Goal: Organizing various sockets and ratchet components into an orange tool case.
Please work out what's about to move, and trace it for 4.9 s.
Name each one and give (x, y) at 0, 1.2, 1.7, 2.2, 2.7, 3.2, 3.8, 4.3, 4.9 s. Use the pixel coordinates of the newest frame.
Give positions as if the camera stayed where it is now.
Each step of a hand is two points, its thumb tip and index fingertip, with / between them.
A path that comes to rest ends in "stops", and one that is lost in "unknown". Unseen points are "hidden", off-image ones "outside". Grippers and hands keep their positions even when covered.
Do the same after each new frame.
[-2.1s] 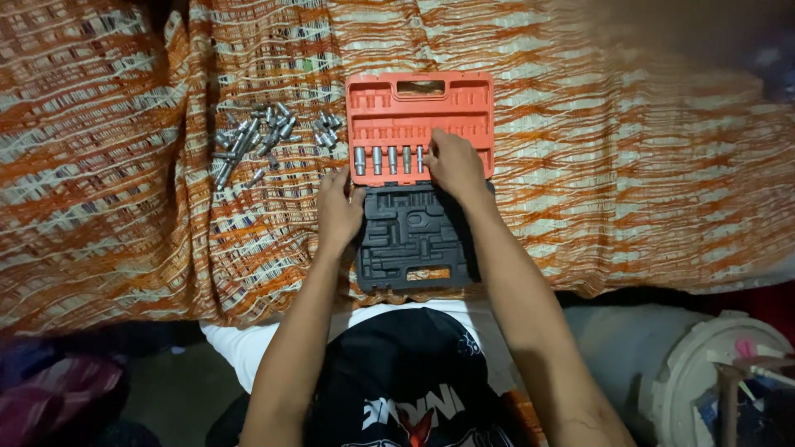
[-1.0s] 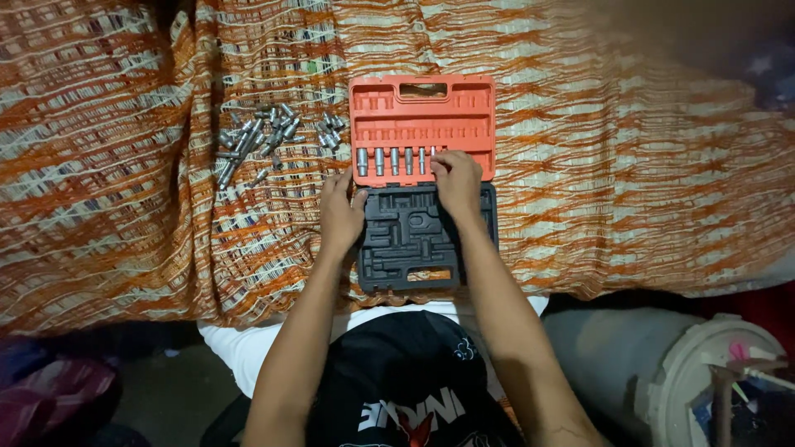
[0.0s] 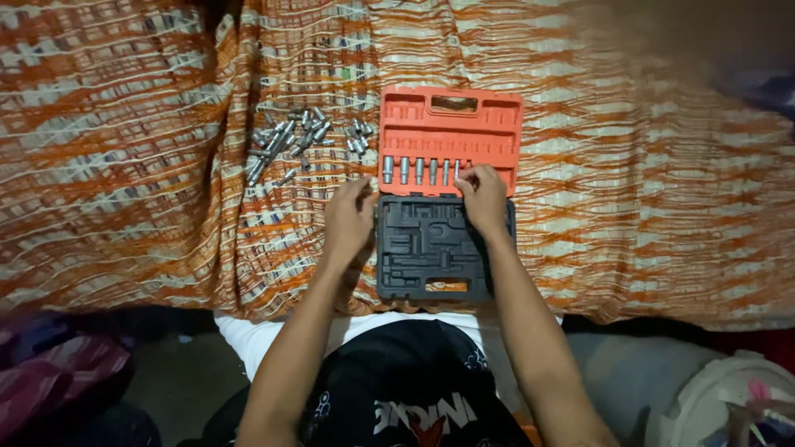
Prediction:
thin deep chrome socket: (252, 164) (245, 141) (382, 175) (452, 187) (462, 197) (478, 165) (466, 169) (463, 175) (466, 164)
left hand: (370, 197)/(366, 176) (246, 157)/(244, 150) (383, 181)/(385, 175) (428, 199)/(429, 195) (450, 217)/(448, 210) (414, 200)/(407, 186) (391, 198)/(370, 161) (391, 206)/(374, 170) (386, 202)/(380, 173)
right hand: (457, 180)/(465, 178) (465, 176)/(468, 170) (497, 179)/(498, 171) (456, 207)/(461, 184) (469, 201)/(469, 183) (478, 169)/(481, 159) (467, 164)/(467, 160) stops

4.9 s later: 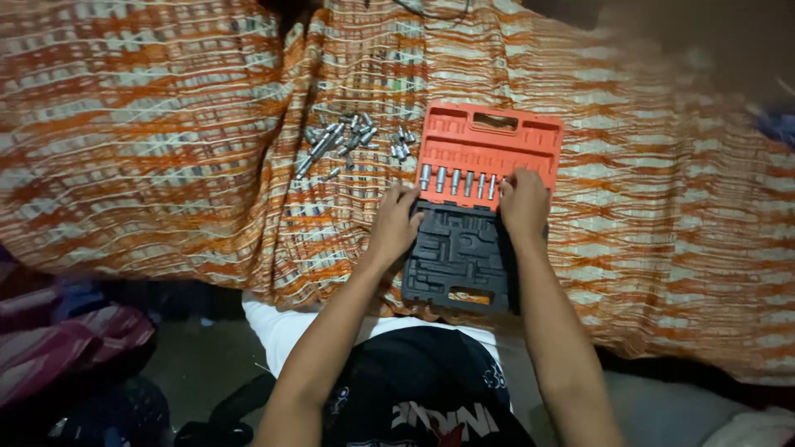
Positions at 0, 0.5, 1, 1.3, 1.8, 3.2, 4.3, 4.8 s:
left hand: (421, 216)/(418, 187) (323, 172)/(314, 153) (313, 164)/(307, 145) (343, 157)/(342, 144) (381, 152)/(371, 131) (369, 170)/(368, 158) (462, 218)/(461, 192) (477, 225)/(475, 194)
right hand: (502, 185)/(511, 183) (481, 193)/(488, 187) (475, 200)/(482, 194) (477, 201)/(484, 196) (472, 205)/(479, 198) (478, 211)/(484, 203) (476, 235)/(486, 217) (480, 239)/(493, 219)

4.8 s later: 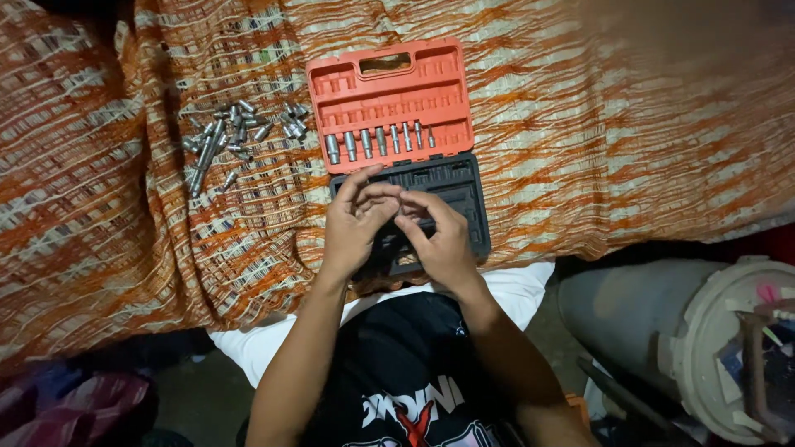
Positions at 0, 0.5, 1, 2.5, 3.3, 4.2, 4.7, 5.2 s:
small chrome bit socket: (400, 206) (444, 135) (435, 140) stops
small chrome bit socket: hidden hidden hidden hidden (317, 180) (417, 211) (449, 139) (448, 141)
left hand: (393, 203)/(381, 168) (369, 191)/(355, 164) (345, 196)/(327, 168) (227, 160)/(234, 142) (317, 189)/(318, 175) (408, 222)/(410, 202) (376, 214)/(369, 188) (353, 220)/(340, 183)
right hand: (399, 218)/(404, 194) (445, 144)/(447, 121) (437, 145)/(438, 126) (362, 216)/(365, 202) (364, 218)/(364, 192) (419, 221)/(414, 192) (450, 147)/(447, 124) (452, 140)/(458, 129)

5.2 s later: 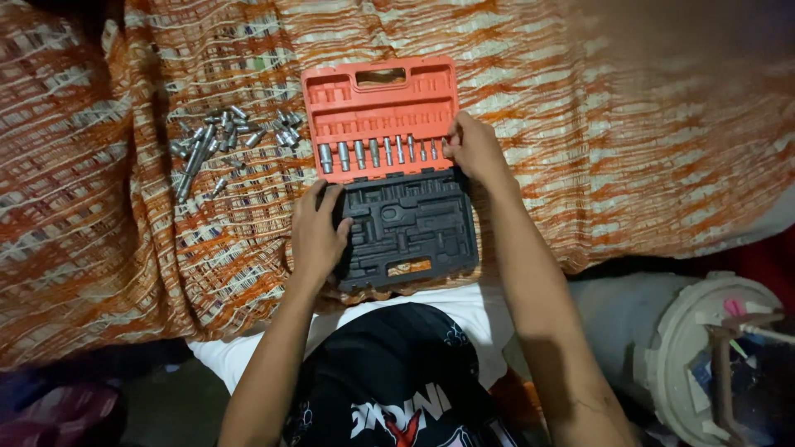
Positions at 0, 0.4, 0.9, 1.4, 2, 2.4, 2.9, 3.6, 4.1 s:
small chrome bit socket: hidden hidden hidden hidden (362, 191) (411, 219) (460, 162) (461, 143) (456, 144)
left hand: (349, 223)/(338, 185) (353, 222)/(339, 188) (300, 204)/(288, 190) (253, 161)/(234, 152) (366, 204)/(350, 166) (409, 239)/(380, 183) (409, 226)/(386, 179) (364, 230)/(341, 193) (361, 226)/(337, 192)
right hand: (448, 147)/(454, 137) (452, 151)/(455, 150) (442, 158)/(454, 152) (397, 214)/(404, 201) (391, 226)/(394, 207) (420, 234)/(426, 209) (452, 173)/(458, 152) (461, 145)/(459, 129) (460, 146)/(466, 136)

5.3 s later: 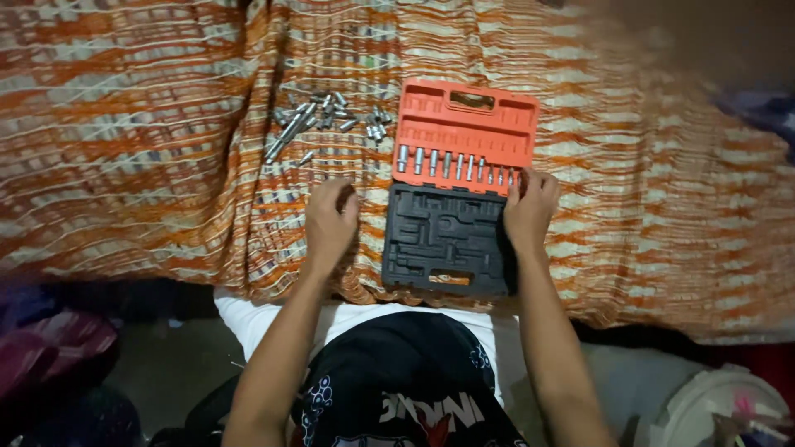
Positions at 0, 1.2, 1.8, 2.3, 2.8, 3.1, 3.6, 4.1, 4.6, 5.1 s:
short chrome bit socket: hidden hidden (466, 183) (479, 187) (528, 142) (522, 148) (520, 145) (515, 147) (522, 146) (522, 146)
left hand: (354, 197)/(348, 181) (297, 131)/(289, 124) (439, 186)/(446, 165) (459, 187)/(461, 162) (446, 181)/(442, 146) (403, 180)/(398, 141) (399, 180)/(394, 143) (398, 180)/(392, 147) (355, 148)/(350, 127) (341, 137)/(332, 128)
right hand: (513, 186)/(526, 171) (421, 213)/(423, 196) (452, 201)/(459, 181) (469, 199)/(475, 187) (513, 155)/(518, 135) (514, 159)/(518, 137) (513, 157)/(516, 140) (511, 158)/(521, 135) (516, 177)/(532, 156) (504, 187)/(520, 169)

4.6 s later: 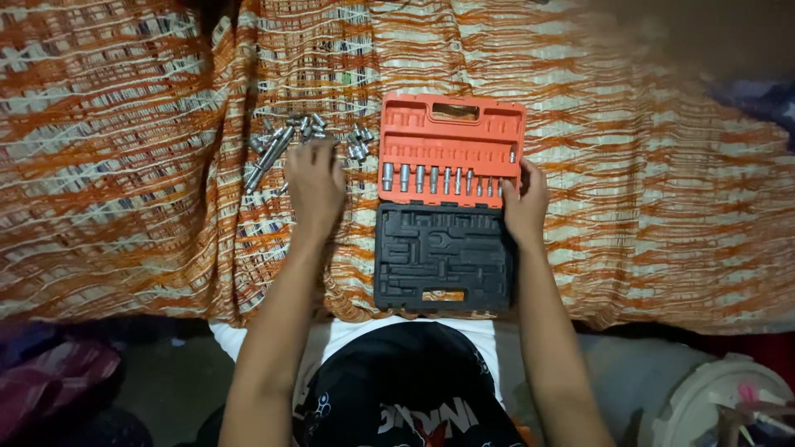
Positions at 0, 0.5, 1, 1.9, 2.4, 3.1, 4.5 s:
short chrome bit socket: hidden hidden hidden (428, 207) (447, 216) (498, 153) (496, 148)
left hand: (340, 165)/(333, 144) (324, 154)/(315, 145) (308, 145)/(313, 131) (422, 209)/(428, 208) (433, 220)/(444, 220) (391, 208)/(380, 177) (364, 182)/(356, 166)
right hand: (507, 182)/(522, 160) (496, 193)/(510, 173) (496, 195)/(508, 179) (445, 225)/(456, 180) (448, 233)/(454, 191) (493, 159)/(498, 135) (485, 172)/(495, 163)

